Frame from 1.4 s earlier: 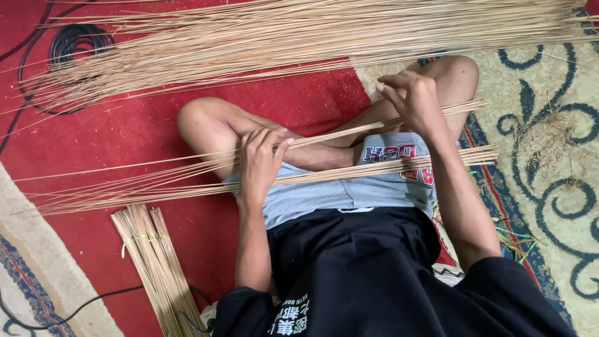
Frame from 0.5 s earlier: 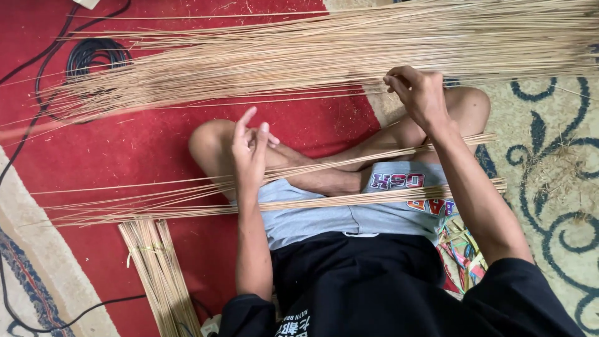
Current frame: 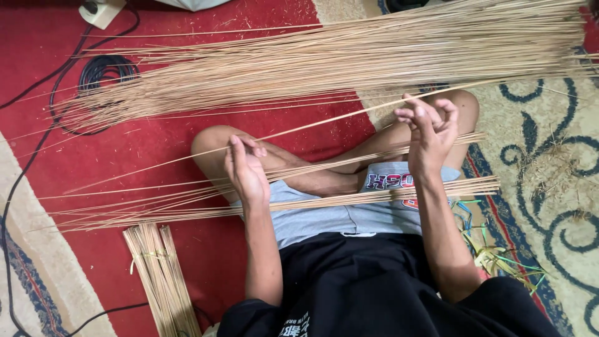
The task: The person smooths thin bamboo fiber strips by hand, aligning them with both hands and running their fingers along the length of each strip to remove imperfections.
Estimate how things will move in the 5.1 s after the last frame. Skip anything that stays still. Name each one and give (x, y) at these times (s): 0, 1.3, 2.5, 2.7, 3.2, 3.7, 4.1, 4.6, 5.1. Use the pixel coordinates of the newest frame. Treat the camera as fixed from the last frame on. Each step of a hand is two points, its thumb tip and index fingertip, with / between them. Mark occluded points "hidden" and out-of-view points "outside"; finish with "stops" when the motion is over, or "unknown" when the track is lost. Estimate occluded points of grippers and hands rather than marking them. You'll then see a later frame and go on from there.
thin bamboo strip: (304, 127) (457, 215) (501, 160) (502, 150) (508, 135) (519, 153) (522, 163) (519, 155) (519, 163)
left hand: (231, 138)/(250, 139) (262, 156)/(277, 150) (301, 164)/(313, 158) (297, 166)/(311, 162) (299, 165)/(314, 162) (312, 166)/(326, 163) (310, 166)/(322, 162) (310, 167)/(319, 163) (308, 170)/(317, 169)
right hand: (421, 108)/(440, 100) (338, 171)/(338, 166) (339, 166)/(337, 164) (348, 163)/(343, 163) (340, 161)/(331, 164) (337, 161)/(326, 150) (345, 158)/(336, 147) (349, 157)/(345, 150) (340, 162)/(337, 166)

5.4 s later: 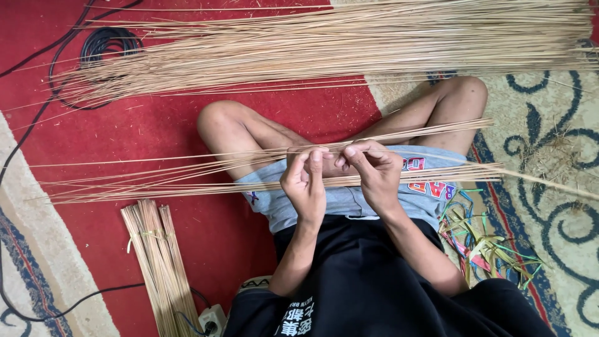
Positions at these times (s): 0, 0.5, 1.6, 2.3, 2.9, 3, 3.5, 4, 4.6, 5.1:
thin bamboo strip: (533, 179) (526, 172) (494, 162) (465, 148) (447, 155) (438, 146) (399, 147) (391, 144) (372, 147) (347, 151)
left hand: (319, 150)/(329, 152) (304, 150)/(317, 147) (319, 147)/(334, 141) (331, 148)/(343, 144) (326, 146)/(338, 143) (319, 146)/(332, 141) (330, 148)/(342, 144) (326, 147)/(337, 143) stops
right hand: (346, 148)/(343, 155) (358, 145)/(351, 145) (361, 148)/(351, 137) (363, 148)/(356, 134) (361, 148)/(354, 136) (370, 142)/(362, 131) (367, 145)/(359, 136) (374, 143)/(368, 130) (373, 144)/(365, 133) (359, 157)/(353, 149)

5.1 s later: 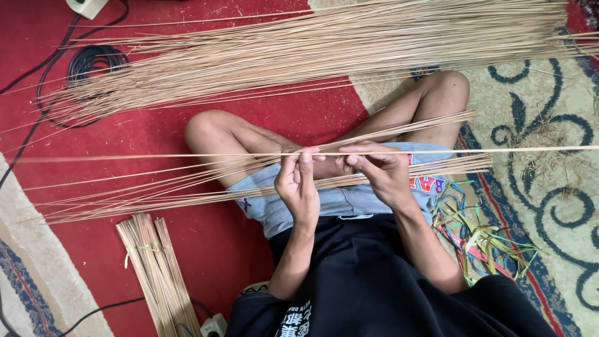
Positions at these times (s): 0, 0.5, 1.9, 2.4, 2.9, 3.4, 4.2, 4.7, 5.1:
thin bamboo strip: (332, 154) (333, 149) (315, 155) (324, 155) (334, 157) (322, 159) (321, 160) (313, 162) (296, 163)
left hand: (307, 152)/(320, 148) (307, 152)/(319, 147) (309, 152)/(324, 151) (312, 152)/(327, 151) (318, 156)/(335, 156) (313, 155)/(331, 157) (319, 156)/(334, 156) (317, 156)/(333, 157) (324, 154)/(339, 155)
right hand: (345, 159)/(339, 151) (368, 142)/(359, 140) (356, 150)/(349, 147) (350, 155)/(345, 151) (354, 153)/(350, 152) (342, 155)/(342, 159) (355, 151)/(351, 147) (357, 153)/(354, 147) (348, 159)/(346, 153)

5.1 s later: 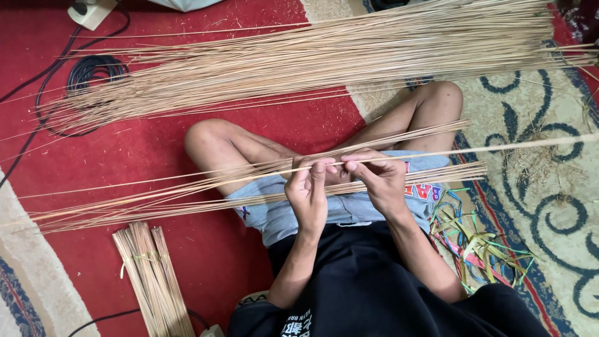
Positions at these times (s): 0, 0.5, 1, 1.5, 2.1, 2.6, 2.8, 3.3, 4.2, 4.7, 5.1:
thin bamboo strip: (295, 169) (282, 176) (266, 173) (250, 193) (275, 172) (246, 176) (247, 178) (263, 170) (278, 137) (254, 158) (233, 174)
left hand: (323, 160)/(337, 161) (321, 162)/(336, 162) (310, 161)/(326, 161) (324, 170)/(342, 168) (312, 164)/(330, 166) (311, 164)/(327, 165) (311, 163)/(328, 164) (326, 163)/(330, 173) (299, 151)/(311, 162) (311, 151)/(331, 152) (327, 154)/(339, 153)
right hand: (345, 165)/(343, 159) (349, 162)/(345, 160) (358, 157)/(353, 154) (371, 152)/(361, 156) (347, 168)/(345, 160) (362, 156)/(351, 155) (356, 158)/(350, 155) (377, 152)/(367, 153) (403, 138)/(397, 140) (374, 148)/(373, 148) (371, 149)/(371, 138)

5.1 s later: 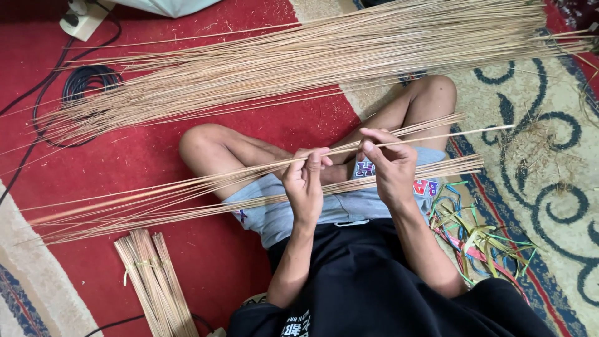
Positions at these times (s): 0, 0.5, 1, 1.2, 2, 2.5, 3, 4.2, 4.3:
thin bamboo strip: (225, 174) (196, 179) (180, 176) (175, 182) (156, 198) (153, 208) (151, 181) (148, 187) (148, 191)
left hand: (317, 150)/(330, 149) (313, 149)/(326, 146) (312, 148)/(325, 146) (309, 151)/(324, 149) (294, 156)/(315, 156) (310, 158)/(328, 161) (282, 158)/(302, 158) (307, 151)/(315, 153) (309, 152)/(317, 154)
right hand: (362, 143)/(362, 132) (361, 140)/(360, 132) (359, 144)/(356, 139) (362, 145)/(357, 143) (382, 140)/(370, 147) (387, 132)/(376, 146) (352, 156)/(354, 146) (350, 159)/(347, 146) (352, 153)/(346, 148)

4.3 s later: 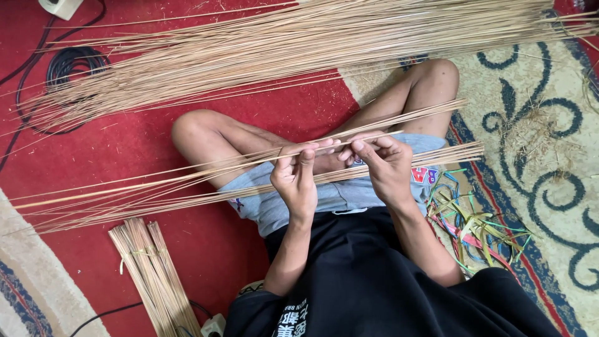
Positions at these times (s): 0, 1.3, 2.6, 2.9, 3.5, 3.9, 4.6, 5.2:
thin bamboo strip: (140, 185) (137, 235) (141, 187) (140, 187) (137, 189) (133, 193) (131, 176) (134, 193)
left hand: (310, 143)/(319, 146) (328, 146)/(335, 147) (308, 143)/(318, 146) (296, 142)/(308, 145) (306, 144)/(310, 144) (295, 145)/(300, 143) (296, 145)/(300, 145) (331, 141)/(329, 142)
right hand: (355, 143)/(349, 138) (358, 136)/(355, 139) (371, 131)/(360, 136) (374, 133)/(362, 130) (378, 134)/(359, 134) (369, 138)/(368, 130) (373, 137)/(368, 130) (363, 133)/(365, 138)

